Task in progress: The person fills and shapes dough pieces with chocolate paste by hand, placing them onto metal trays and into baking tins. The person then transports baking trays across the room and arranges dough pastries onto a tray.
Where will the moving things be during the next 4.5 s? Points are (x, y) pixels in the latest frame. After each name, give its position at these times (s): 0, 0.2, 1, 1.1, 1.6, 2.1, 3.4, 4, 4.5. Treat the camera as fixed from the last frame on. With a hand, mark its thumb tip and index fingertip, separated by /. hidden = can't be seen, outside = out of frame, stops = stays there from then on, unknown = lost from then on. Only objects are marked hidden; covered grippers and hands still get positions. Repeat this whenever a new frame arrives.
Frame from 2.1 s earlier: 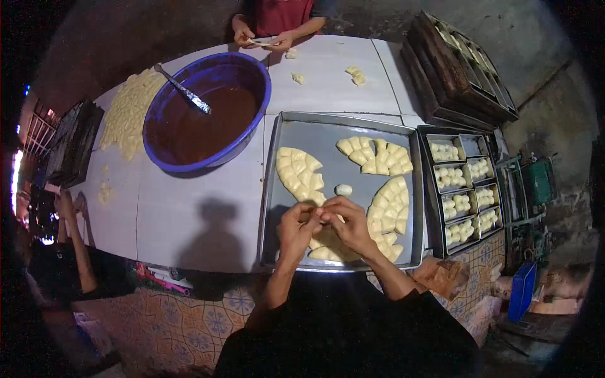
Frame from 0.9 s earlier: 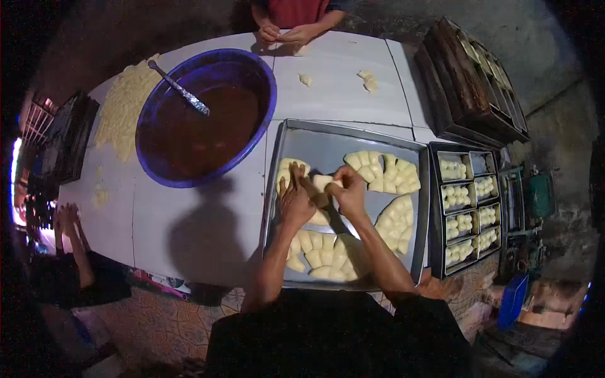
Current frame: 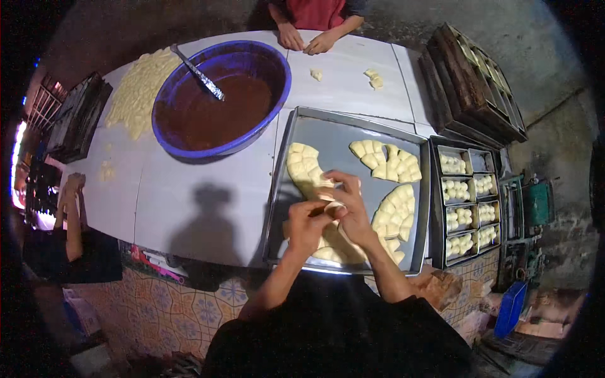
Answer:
pale dough piece: (333, 206) (339, 184) (309, 171) (311, 176) (339, 214) (370, 195) stops
pale dough piece: hidden hidden hidden hidden (330, 198) (333, 197) (341, 205) (315, 153) (326, 179)
left hand: (330, 204)/(332, 200) (276, 180)/(320, 170) (291, 149)/(306, 153) (295, 167)/(302, 164) (341, 207)/(339, 210) (335, 202)/(334, 187) (332, 201)/(334, 187) (244, 149)/(306, 138) (259, 97)/(263, 120)
right hand: (333, 200)/(324, 182) (320, 204)/(315, 175) (321, 178)/(315, 171) (320, 187)/(319, 177) (346, 216)/(342, 208) (367, 205)/(377, 175) (342, 207)/(341, 193) (342, 193)/(333, 156) (331, 174)/(334, 153)

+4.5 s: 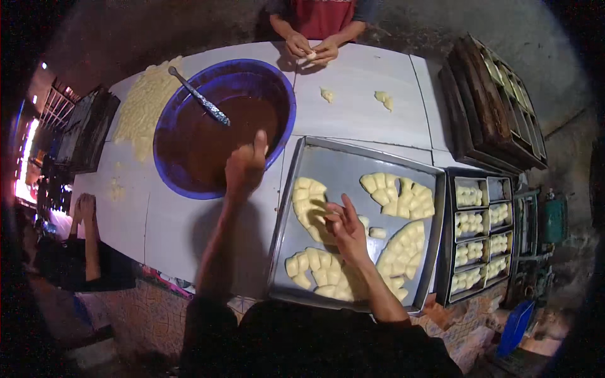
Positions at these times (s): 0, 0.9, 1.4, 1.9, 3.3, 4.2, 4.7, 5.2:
small filled dough bun: (363, 221) (363, 221) (359, 220) (357, 221) (481, 176) hidden hidden hidden
small filled dough bun: (359, 234) (359, 234) (358, 230) (356, 231) (482, 182) hidden hidden hidden
pale dough piece: (377, 232) (377, 232) (373, 231) (367, 232) (487, 182) hidden hidden hidden
pale dough piece: (324, 232) (341, 265) (375, 220) (368, 223) (489, 176) hidden hidden hidden
torn clump of dough: hidden hidden hidden hidden hidden (326, 242) (435, 317) (381, 86)
left hand: (253, 135)/(262, 154) (341, 252)/(337, 248) (360, 230)/(359, 203) (348, 233)/(354, 203) (363, 251)/(363, 247) (309, 243)/(318, 216) (336, 252)/(339, 242) (310, 230)/(305, 204)
right hand: (332, 221)/(338, 193) (344, 257)/(342, 246) (381, 229)/(374, 210) (365, 241)/(370, 213) (498, 175)/(496, 172) (325, 246)/(329, 239) (432, 342)/(442, 332) (334, 218)/(338, 208)

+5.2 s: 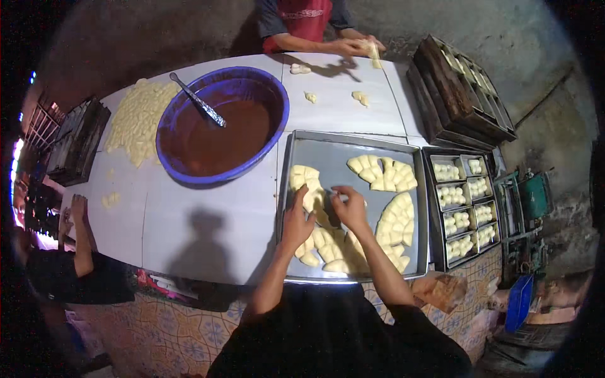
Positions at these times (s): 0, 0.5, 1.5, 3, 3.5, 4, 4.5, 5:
pale dough piece: hidden hidden hidden (302, 178) (337, 178) (285, 201) (293, 205) (284, 214)
left hand: (313, 209)/(307, 185) (324, 211)/(314, 180) (326, 247)/(318, 230) (316, 203)/(302, 182) (318, 193)/(318, 193) (261, 198)/(265, 198) (278, 198)/(277, 188) (280, 208)/(266, 182)
right hand: (334, 197)/(335, 189) (413, 183)/(424, 168) (334, 195)/(335, 187) (311, 170)/(310, 160) (377, 147)/(380, 139) (331, 198)/(328, 199) (309, 211)/(311, 193) (300, 223)/(300, 200)

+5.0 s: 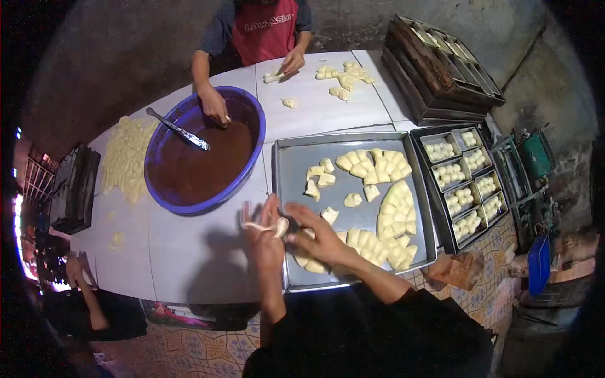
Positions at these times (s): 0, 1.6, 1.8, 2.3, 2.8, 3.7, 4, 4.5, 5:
pale dough piece: (276, 227) hidden (248, 158) (247, 158) (307, 209) (346, 215) (345, 215) hidden hidden
pale dough piece: (329, 215) (329, 215) (329, 215) (329, 215) (329, 215) (329, 215) (328, 215) (327, 213) (233, 163)
left hand: (271, 221)/(253, 198) (229, 138)/(232, 154) (238, 127)/(247, 155) (241, 136)/(244, 163) (302, 215)/(304, 204) (322, 229)/(310, 213) (318, 223)/(317, 214) (318, 216)/(323, 213) (216, 140)/(227, 155)
right hand: (293, 233)/(289, 209) (319, 198)/(316, 169) (318, 193)/(316, 171) (312, 200)/(311, 185) (321, 219)/(316, 207) (354, 221)/(345, 208) (347, 201)/(346, 190) (322, 211)/(312, 203) (321, 210)/(312, 177)

